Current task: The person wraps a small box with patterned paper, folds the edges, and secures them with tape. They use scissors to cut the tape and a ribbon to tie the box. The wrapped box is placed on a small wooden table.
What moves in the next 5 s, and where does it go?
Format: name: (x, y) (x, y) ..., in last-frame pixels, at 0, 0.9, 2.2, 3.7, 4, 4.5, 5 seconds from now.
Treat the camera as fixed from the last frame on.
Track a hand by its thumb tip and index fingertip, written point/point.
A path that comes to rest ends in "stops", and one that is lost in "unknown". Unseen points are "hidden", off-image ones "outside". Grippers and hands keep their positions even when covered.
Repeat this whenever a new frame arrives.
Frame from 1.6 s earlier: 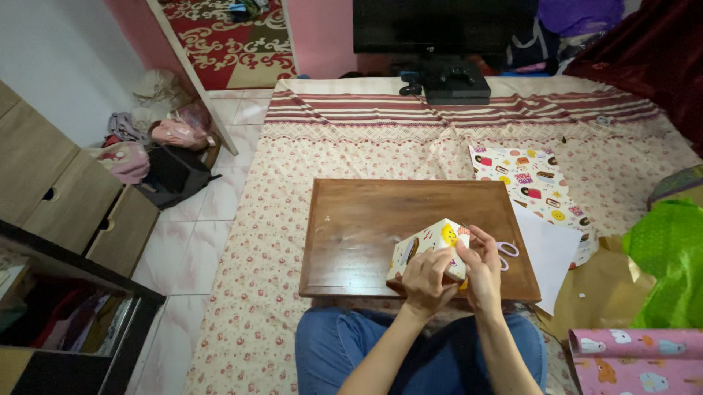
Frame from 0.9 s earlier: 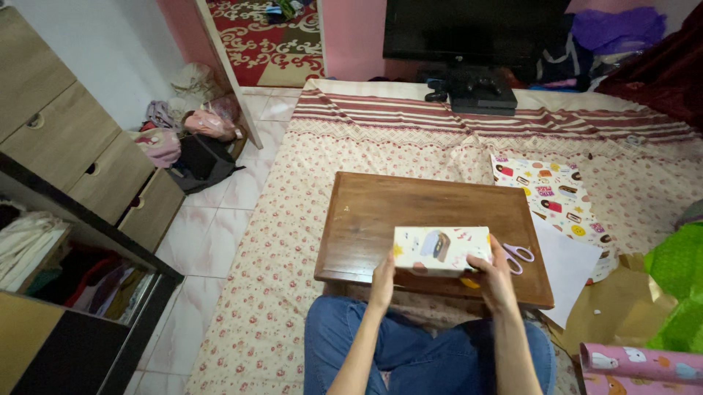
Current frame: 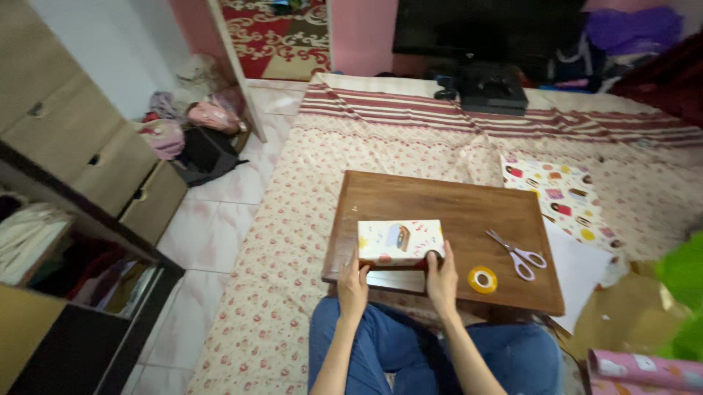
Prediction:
thin lavender ribbon: hidden (542, 305) (551, 269) (423, 287) (386, 292) (375, 254) (409, 239)
left hand: (367, 265)/(355, 245) (455, 285)/(447, 262) (532, 286)/(535, 283) (340, 248)/(344, 240) (300, 253)/(297, 244) (266, 256)/(256, 246) (409, 245)/(418, 237)
right hand: (432, 253)/(448, 240) (549, 302)/(548, 291) (598, 285)/(572, 270) (373, 295)/(379, 262) (350, 294)/(345, 267) (422, 254)/(416, 255) (419, 247)/(416, 250)

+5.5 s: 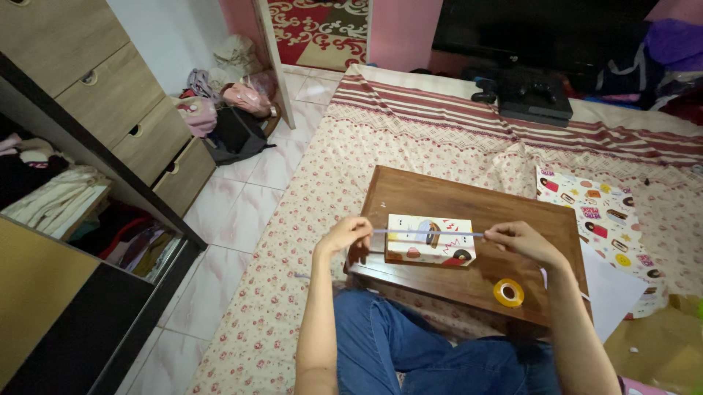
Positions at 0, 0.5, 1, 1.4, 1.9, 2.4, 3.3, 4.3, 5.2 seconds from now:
small box wrapped in patterned paper: (431, 239) (431, 239) (434, 240) (419, 208) (429, 217) (433, 228) stops
thin lavender ribbon: (428, 233) (429, 233) (437, 233) (462, 201) (426, 204) (434, 222) (431, 224) (431, 226) (432, 231)
left hand: (370, 229)/(371, 235) (386, 236)/(391, 202) (413, 261)/(412, 230) (401, 221)/(400, 212) (425, 234)/(408, 217) (413, 254)/(390, 223) (404, 261)/(403, 261) (396, 265)/(393, 254) (408, 286)/(403, 282)
right hand: (489, 235)/(485, 243) (476, 238)/(475, 246) (478, 239)/(468, 239) (467, 229)/(465, 215) (398, 282)/(402, 278) (402, 279)/(399, 276) (419, 280)/(413, 282) (435, 269)/(430, 272) (426, 251)/(432, 239)

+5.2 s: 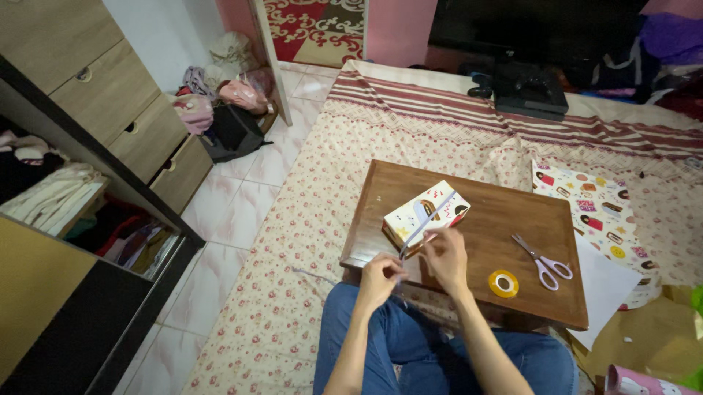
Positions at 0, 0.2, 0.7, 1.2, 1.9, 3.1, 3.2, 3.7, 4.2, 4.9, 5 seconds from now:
small box wrapped in patterned paper: (426, 217) (426, 214) (428, 200) (439, 202) (449, 209) (450, 200) (456, 204) (469, 216) (462, 225) (448, 232) (452, 232)
thin lavender ribbon: (428, 221) (408, 233) (398, 245) (418, 247) (470, 203) (467, 198) (432, 205) (426, 253) (420, 230) (435, 192) (434, 198)
left hand: (405, 277)/(400, 272) (382, 267)/(383, 261) (357, 285)/(359, 279) (418, 236)/(407, 193) (453, 250)/(428, 197) (457, 242)/(451, 211) (460, 244)/(457, 209) (447, 211)/(445, 202) (430, 172)/(428, 172) (447, 163)/(448, 165) (444, 181)/(442, 178)
right hand: (423, 242)/(429, 229) (413, 251)/(409, 226) (409, 234)/(414, 199) (442, 217)/(455, 201) (474, 212)/(471, 207) (468, 224)/(465, 216) (461, 230)/(456, 223) (473, 239)/(478, 237) (474, 253)/(472, 249) (475, 266)/(470, 263) (483, 263)/(474, 262)

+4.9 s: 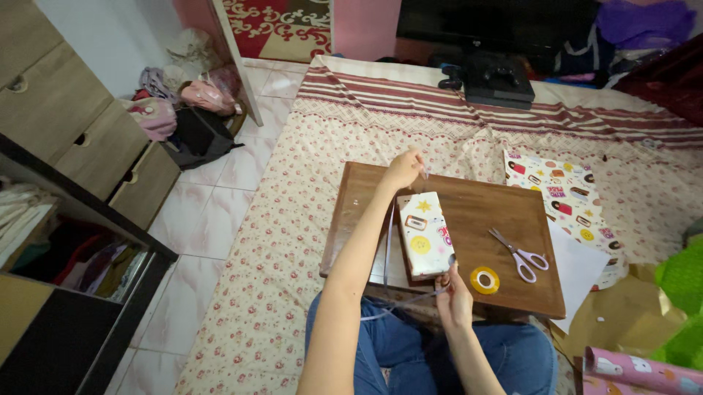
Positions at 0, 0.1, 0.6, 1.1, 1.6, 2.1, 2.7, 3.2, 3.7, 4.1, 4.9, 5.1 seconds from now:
thin lavender ribbon: (411, 195) (410, 202) (411, 202) (414, 209) (413, 235) (415, 251) (419, 229) (418, 210) (420, 228) stops
left hand: (421, 165)/(422, 167) (419, 183)/(417, 180) (421, 225)/(417, 216) (423, 232)/(411, 220) (404, 278)/(403, 281) (400, 298)/(400, 296) (437, 321)/(433, 318) (412, 238)/(417, 228) (403, 236)/(403, 232) (384, 244)/(384, 241) (390, 243)/(390, 236) (415, 245)/(412, 235)
right hand: (456, 268)/(450, 265) (462, 264)/(454, 263) (449, 273)/(436, 270) (409, 289)/(398, 279) (436, 294)/(422, 290) (442, 220)/(429, 217) (405, 168)/(414, 169) (417, 263)/(439, 260) (435, 247)/(439, 251) (452, 238)/(453, 240) (446, 263)/(439, 261) (432, 281)/(426, 274)

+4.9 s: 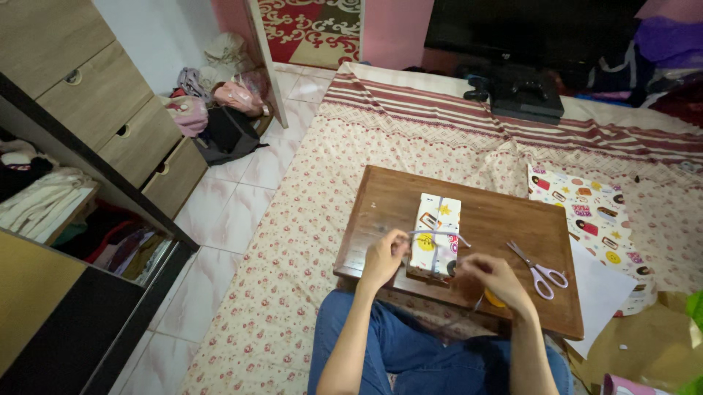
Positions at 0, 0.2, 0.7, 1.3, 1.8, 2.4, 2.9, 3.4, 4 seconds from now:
small box wrapped in patterned paper: (435, 237) (435, 237) (435, 227) (432, 231) (414, 230) (408, 234) (429, 246) (430, 239) (436, 243)
thin lavender ribbon: (436, 233) (437, 229) (431, 226) (405, 234) (435, 249) (444, 258) (472, 214) (469, 242) (445, 229)
left hand: (407, 245)/(407, 237) (433, 248)/(430, 238) (440, 258)/(421, 230) (406, 242)/(428, 245) (401, 258)/(398, 254) (390, 259)/(390, 258) (397, 259)/(394, 256) (407, 262)/(392, 283) (442, 253)/(420, 248)
right hand: (463, 270)/(456, 267) (448, 286)/(442, 278) (459, 251)/(452, 241) (425, 266)/(456, 231) (416, 285)/(433, 244) (454, 224)/(458, 225) (466, 186)/(471, 187) (460, 198)/(457, 212) (451, 232)/(443, 230)

